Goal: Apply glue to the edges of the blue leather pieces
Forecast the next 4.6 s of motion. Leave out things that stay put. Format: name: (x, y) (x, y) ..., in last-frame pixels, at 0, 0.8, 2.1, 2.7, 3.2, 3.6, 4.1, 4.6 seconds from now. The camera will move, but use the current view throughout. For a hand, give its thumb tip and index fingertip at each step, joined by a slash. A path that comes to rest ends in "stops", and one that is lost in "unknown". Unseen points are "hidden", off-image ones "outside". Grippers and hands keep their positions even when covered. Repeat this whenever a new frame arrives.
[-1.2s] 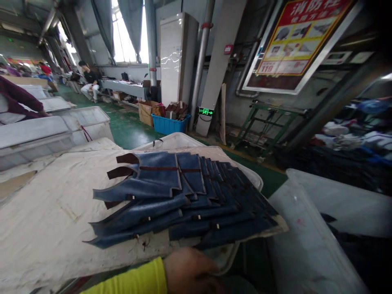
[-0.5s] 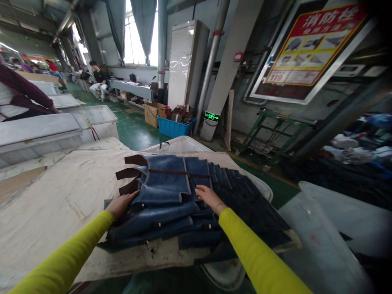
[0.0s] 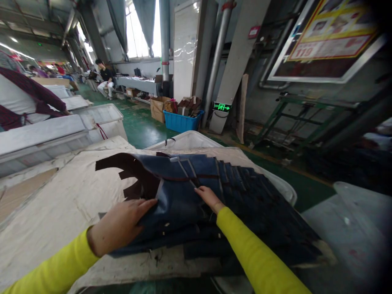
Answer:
stack of blue leather pieces: (171, 188) (170, 190) (172, 187) (165, 182) (162, 184) (149, 178) (157, 191) (159, 190)
left hand: (140, 223)/(159, 203) (149, 184)/(147, 185) (154, 189)/(154, 188) unknown
right hand: (195, 189)/(195, 194) (195, 194)/(196, 197) (196, 188)/(196, 189) (187, 177)/(186, 171) (187, 191)/(184, 182) (177, 194)/(176, 186) (184, 202)/(185, 205) (189, 202)/(188, 201)

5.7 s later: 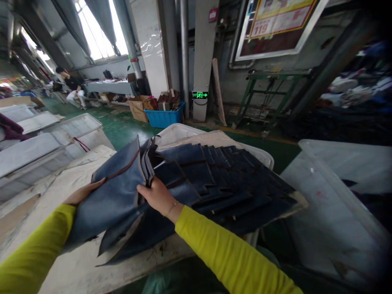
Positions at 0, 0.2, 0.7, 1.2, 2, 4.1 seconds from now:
stack of blue leather pieces: (116, 181) (116, 185) (151, 201) (158, 197) (126, 192) (148, 207)
right hand: (139, 187)/(136, 181) (149, 196)/(146, 192) (175, 212)/(173, 207) (174, 211)/(171, 210) (171, 202)/(165, 200) (178, 193)/(176, 189)

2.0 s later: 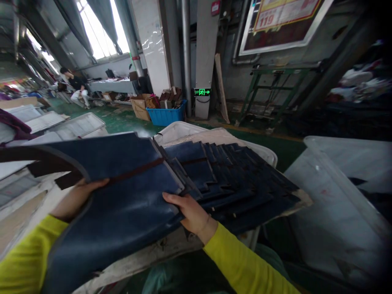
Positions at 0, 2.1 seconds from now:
stack of blue leather pieces: (126, 188) (148, 204)
left hand: (111, 180)/(110, 175) (139, 204)/(139, 202)
right hand: (170, 198)/(164, 197) (178, 190)/(176, 186)

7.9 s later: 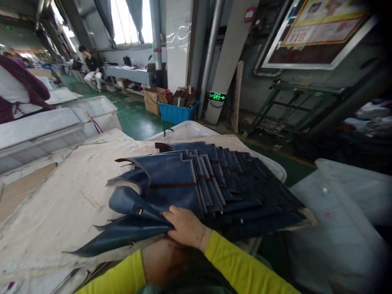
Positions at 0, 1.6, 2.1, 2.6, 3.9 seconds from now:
stack of blue leather pieces: (167, 188) (156, 200) (158, 199) (158, 196) (164, 190)
left hand: (187, 278)/(205, 276) (139, 187)/(135, 190) (141, 185)/(141, 185) (140, 187)/(140, 186) unknown
right hand: (167, 232)/(161, 216) (184, 203)/(184, 194) (186, 194)/(189, 196) (188, 194)/(190, 198) (195, 191)/(191, 188)

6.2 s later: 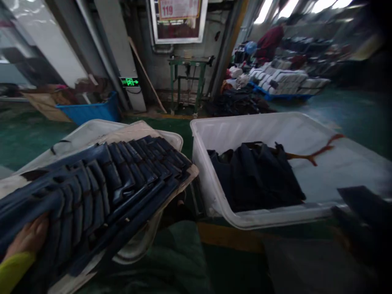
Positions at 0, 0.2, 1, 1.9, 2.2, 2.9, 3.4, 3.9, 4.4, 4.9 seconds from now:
glue bottle with green nozzle: hidden hidden (113, 221) (91, 186) (87, 184) (37, 185) (40, 182) (42, 180) stops

